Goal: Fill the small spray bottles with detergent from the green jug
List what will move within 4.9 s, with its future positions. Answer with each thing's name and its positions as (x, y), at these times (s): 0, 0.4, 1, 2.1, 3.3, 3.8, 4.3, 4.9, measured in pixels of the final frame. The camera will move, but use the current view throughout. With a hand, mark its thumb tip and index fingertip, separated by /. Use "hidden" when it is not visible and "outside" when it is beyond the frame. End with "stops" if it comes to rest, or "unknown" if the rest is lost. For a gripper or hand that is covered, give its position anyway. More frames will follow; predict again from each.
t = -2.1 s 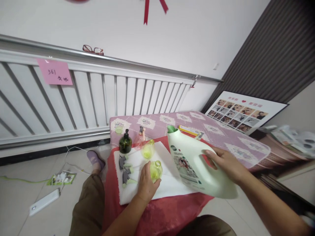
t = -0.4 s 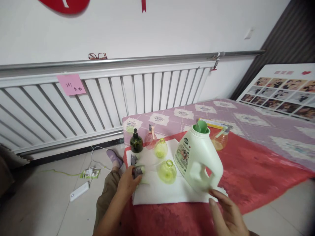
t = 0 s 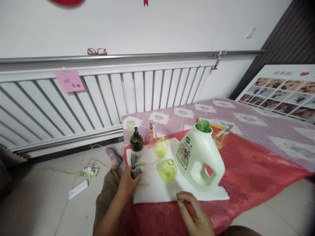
grey trigger spray head: (136, 172) (132, 170) (145, 170) (192, 140) (177, 153) (172, 157) (170, 158) (169, 157)
left hand: (139, 174)/(136, 168) (132, 173)/(132, 166) (143, 175)/(140, 162) (172, 174)/(165, 158) (171, 174)/(167, 160) (170, 174)/(166, 160) (170, 174)/(168, 162) (169, 176)/(165, 161)
right hand: (180, 201)/(178, 199) (155, 182)/(148, 174) (154, 163)/(146, 154) (185, 146)/(185, 141) (174, 159)/(177, 159) (170, 163)/(171, 162) stops

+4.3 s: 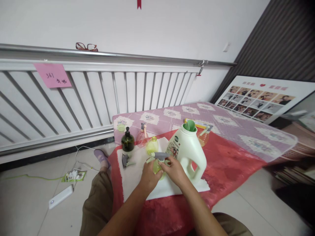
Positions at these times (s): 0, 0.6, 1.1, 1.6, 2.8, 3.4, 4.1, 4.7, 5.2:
right hand: (160, 162)/(160, 159) (160, 161)/(160, 159) (161, 162)/(161, 162) (161, 165)/(160, 160) (161, 164)/(161, 161) (164, 164)/(163, 148) (165, 161)/(158, 157) (164, 163)/(159, 161) (161, 162)/(161, 161)

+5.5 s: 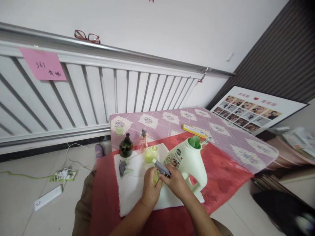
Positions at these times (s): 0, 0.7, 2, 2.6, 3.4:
right hand: (161, 174)/(161, 175) (161, 177)/(161, 175) (161, 176)/(159, 173) (165, 183)/(160, 172) (162, 179)/(159, 172)

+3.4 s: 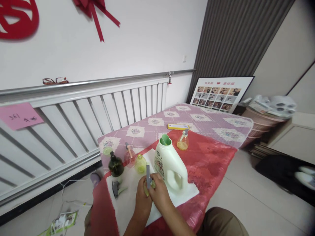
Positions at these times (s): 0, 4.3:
yellow-green round bottle: (147, 188) (192, 152)
grey trigger spray head: (148, 176) (196, 142)
left hand: (152, 187)/(149, 176) (145, 173)/(136, 161)
right hand: (150, 184)/(146, 178) (201, 201)/(200, 193)

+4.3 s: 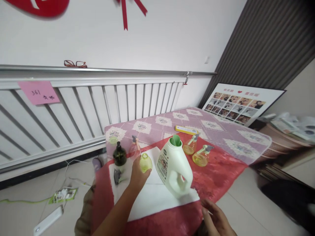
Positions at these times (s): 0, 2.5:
pale green detergent jug: (174, 167) (192, 183)
yellow round bottle: (145, 163) (144, 184)
left hand: (147, 169)/(140, 155) (143, 195)/(137, 175)
right hand: (202, 209)/(202, 201) (185, 162)/(193, 164)

